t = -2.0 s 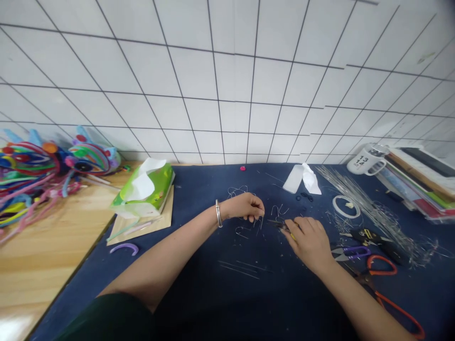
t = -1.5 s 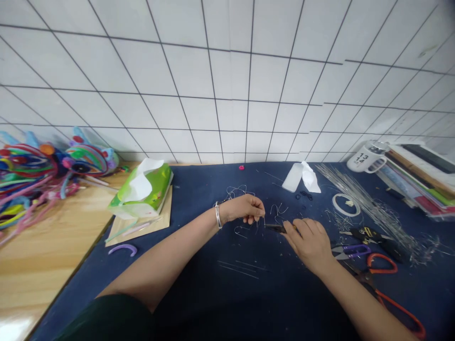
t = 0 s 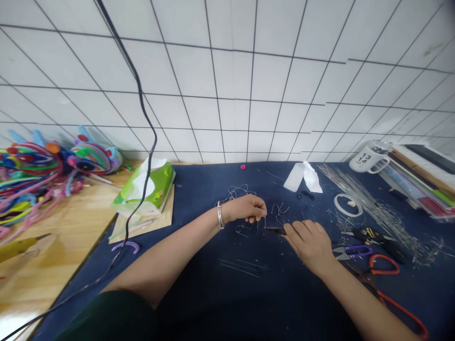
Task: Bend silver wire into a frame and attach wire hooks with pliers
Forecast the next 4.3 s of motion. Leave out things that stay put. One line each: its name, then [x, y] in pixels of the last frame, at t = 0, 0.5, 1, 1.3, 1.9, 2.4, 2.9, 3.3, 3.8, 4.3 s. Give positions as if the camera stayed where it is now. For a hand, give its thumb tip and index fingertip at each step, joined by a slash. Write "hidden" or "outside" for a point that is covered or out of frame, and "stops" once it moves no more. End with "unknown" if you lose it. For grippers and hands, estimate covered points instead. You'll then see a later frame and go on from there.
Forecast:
U-shaped silver wire hook: [262, 223] [264, 222] [263, 221] [262, 220] [265, 223] [265, 224] [266, 223] [271, 221] [273, 224] [264, 208]
left hand: [266, 214]/[265, 218] [269, 212]/[268, 217] [269, 217]/[272, 221] [267, 212]/[266, 217] [269, 217]/[267, 221] [270, 220]/[267, 223] [270, 215]/[268, 220] [271, 212]/[272, 217] [271, 218]/[275, 222] [264, 202]/[265, 206]
right hand: [290, 234]/[286, 227] [286, 238]/[286, 230] [285, 240]/[287, 237] [285, 237]/[287, 233] [289, 236]/[284, 229] [288, 236]/[283, 230] [286, 238]/[284, 231] [286, 238]/[287, 233] [284, 241]/[288, 241] [282, 241]/[285, 238]

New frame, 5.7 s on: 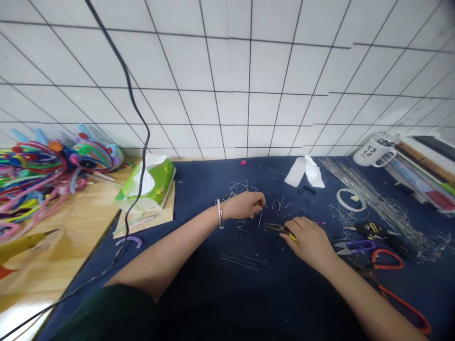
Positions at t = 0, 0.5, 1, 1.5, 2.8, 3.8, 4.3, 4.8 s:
U-shaped silver wire hook: [258, 215] [262, 211] [263, 215] [262, 217] [260, 210] [266, 220] stops
left hand: [262, 208]/[263, 210] [266, 204]/[263, 206] [267, 207]/[264, 210] [267, 209]/[265, 212] [264, 203]/[263, 207] [272, 214]/[268, 218] [272, 215]/[268, 218] [272, 210]/[270, 215]
right hand: [286, 233]/[288, 230] [290, 229]/[291, 219] [290, 230]/[289, 221] [289, 231]/[289, 224] [287, 230]/[291, 226] [289, 232]/[286, 226] stops

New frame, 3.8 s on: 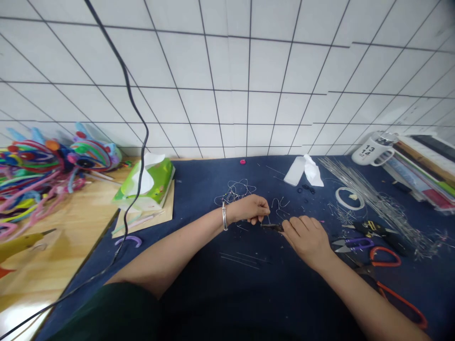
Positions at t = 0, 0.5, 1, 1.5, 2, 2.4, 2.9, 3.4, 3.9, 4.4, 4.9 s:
U-shaped silver wire hook: [266, 219] [266, 219] [267, 218] [271, 216] [270, 220] [263, 204] stops
U-shaped silver wire hook: [242, 226] [242, 226] [242, 226] [242, 226] [242, 226] [242, 226] [242, 226] [243, 225] [248, 219] [254, 218] [258, 219]
left hand: [272, 212]/[268, 216] [271, 213]/[268, 217] [271, 209]/[270, 214] [272, 206]/[274, 210] [273, 212]/[274, 214] [262, 192]/[264, 196] [255, 205]/[253, 206] [241, 221]/[239, 220] [242, 215]/[248, 217] [256, 211]/[256, 217] [262, 213]/[261, 218]
right hand: [288, 231]/[285, 224] [287, 231]/[284, 225] [285, 232]/[285, 226] [284, 233]/[288, 232] [283, 235]/[287, 235] [283, 237]/[287, 235] [283, 238]/[286, 234] [282, 237]/[285, 233] [282, 236]/[282, 232] [284, 231]/[286, 222] [287, 230]/[287, 220]

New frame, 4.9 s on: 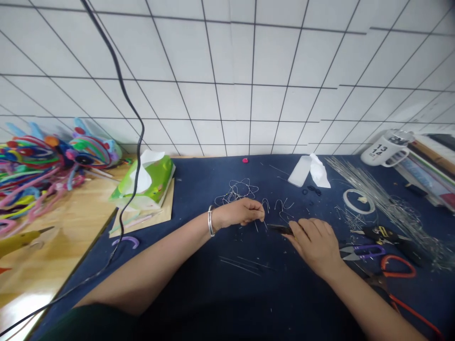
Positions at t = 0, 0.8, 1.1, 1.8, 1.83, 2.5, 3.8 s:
yellow-handled needle-nose pliers: [284, 229] [282, 235] [280, 237] [281, 237] [280, 237] [277, 241] [275, 240]
U-shaped silver wire hook: [261, 224] [258, 229] [257, 230] [256, 232] [256, 232] hidden [258, 235]
left hand: [265, 217]/[263, 222] [264, 219]/[261, 227] [263, 222]/[261, 229] [262, 224]/[260, 231] [262, 224]/[260, 231] [257, 228]/[262, 233] [264, 225]/[261, 232]
right hand: [292, 236]/[292, 225] [290, 239]/[288, 231] [289, 240]/[286, 232] [291, 239]/[287, 233] [291, 239]/[287, 232] [283, 247]/[283, 242] [287, 244]/[281, 236]

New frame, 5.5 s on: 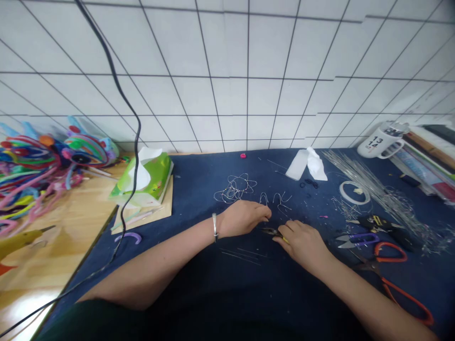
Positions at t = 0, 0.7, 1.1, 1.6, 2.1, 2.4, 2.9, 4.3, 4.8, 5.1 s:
yellow-handled needle-nose pliers: [277, 234] [274, 242] [276, 244] [277, 236] [290, 222] [286, 225] [289, 221] stops
U-shaped silver wire hook: [266, 225] [266, 218] [265, 218] [263, 217] [269, 214] [269, 218] [270, 212] hidden hidden hidden
left hand: [265, 217]/[268, 218] [269, 213]/[270, 213] [267, 212]/[268, 210] [265, 211]/[269, 212] [266, 211]/[272, 209] [268, 216]/[274, 214] [269, 211]/[270, 209] [236, 180]/[234, 180] [236, 176]/[236, 179] [242, 182]/[245, 182]
right hand: [279, 238]/[284, 236] [281, 247]/[284, 242] [282, 248]/[285, 243] [282, 242]/[284, 237] [290, 226]/[293, 224] [288, 231]/[290, 228] [288, 226]/[291, 227] stops

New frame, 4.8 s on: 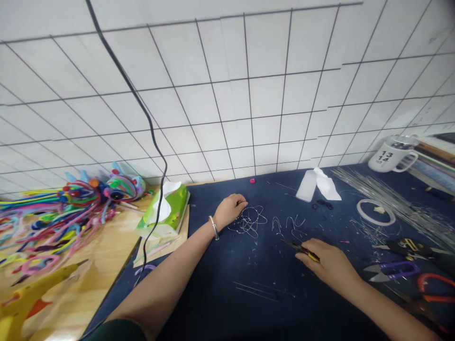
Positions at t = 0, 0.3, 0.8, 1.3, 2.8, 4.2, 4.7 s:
yellow-handled needle-nose pliers: [301, 248] [301, 249] [303, 251] [307, 247] [309, 244] [310, 248] [308, 251]
flower-shaped silver wire frame: [252, 217] [254, 219] [258, 216] [263, 212] [275, 249] [283, 261] [286, 263]
left hand: [246, 203]/[247, 205] [253, 208]/[255, 208] [253, 207]/[253, 208] [256, 210]/[256, 205] [264, 243]/[263, 242] [270, 245]/[269, 240] [273, 247]/[272, 243]

